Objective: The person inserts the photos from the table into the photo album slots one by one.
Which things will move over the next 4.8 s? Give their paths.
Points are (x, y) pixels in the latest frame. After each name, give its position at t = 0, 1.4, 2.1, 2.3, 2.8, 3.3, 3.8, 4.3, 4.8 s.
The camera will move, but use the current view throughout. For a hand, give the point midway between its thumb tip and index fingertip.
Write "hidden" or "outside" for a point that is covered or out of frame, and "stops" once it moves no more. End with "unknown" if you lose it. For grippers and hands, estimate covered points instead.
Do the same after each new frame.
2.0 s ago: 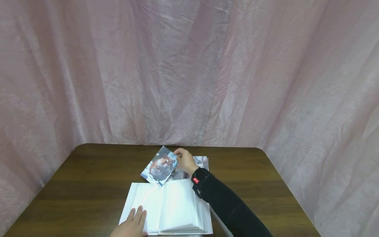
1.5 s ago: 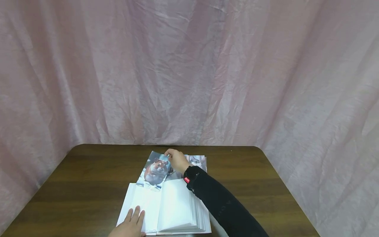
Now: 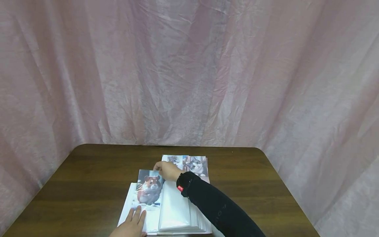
brown hamster photo: (149, 189) (147, 195) (147, 196) (146, 196) (146, 197) (145, 204) stops
right hand: (156, 172) (159, 177) (158, 177) (156, 177) (154, 179) (153, 184) (152, 186) (157, 178) (175, 168)

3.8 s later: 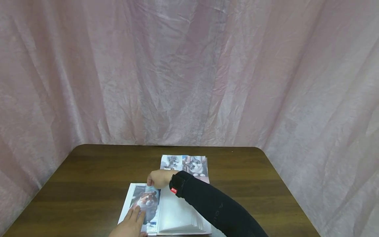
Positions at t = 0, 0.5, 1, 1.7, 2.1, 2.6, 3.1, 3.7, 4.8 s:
left hand: (145, 223) (145, 222) (145, 222) (144, 222) (144, 223) (144, 222) (144, 222) (155, 218) (178, 220)
right hand: (152, 186) (156, 178) (174, 168) (195, 162) (196, 160) (195, 160) (196, 158) (199, 154) (201, 150)

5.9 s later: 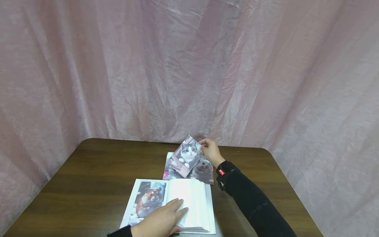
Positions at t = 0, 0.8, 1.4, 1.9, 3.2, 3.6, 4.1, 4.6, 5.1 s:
grey and white cat photo: (187, 156) (187, 156) (184, 162) (186, 162) (186, 163) (186, 163) (185, 163) (184, 166) (183, 172)
right hand: (199, 145) (198, 146) (195, 149) (192, 147) (193, 148) (194, 148) (191, 148) (189, 150) (187, 154)

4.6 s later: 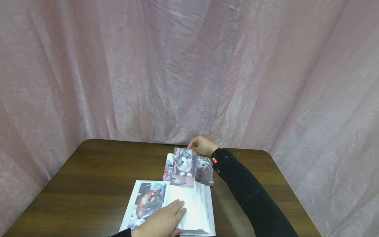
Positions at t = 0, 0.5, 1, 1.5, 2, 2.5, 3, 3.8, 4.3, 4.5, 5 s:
grey and white cat photo: (184, 167) (183, 173) (182, 181) (182, 189) (182, 193) (183, 194) (183, 195) (182, 202) stops
right hand: (189, 151) (187, 155) (185, 163) (185, 170) (186, 174) (183, 174) (182, 174) (181, 179) (182, 181) (182, 180) (185, 176)

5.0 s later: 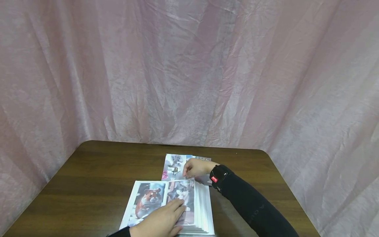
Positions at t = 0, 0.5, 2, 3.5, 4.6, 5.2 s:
white hamster photo: (202, 173) (202, 173) (202, 173) (199, 171) (200, 169) (197, 159)
left hand: (183, 215) (185, 209) (141, 208) (144, 215) (150, 216) (150, 216)
right hand: (184, 176) (191, 170) (202, 159) (200, 164) (204, 151) (205, 141)

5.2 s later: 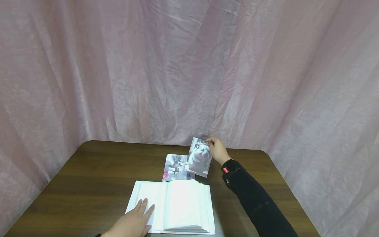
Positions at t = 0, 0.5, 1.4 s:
white hamster photo: (199, 157) (191, 156) (173, 155)
right hand: (206, 141) (199, 140) (187, 142)

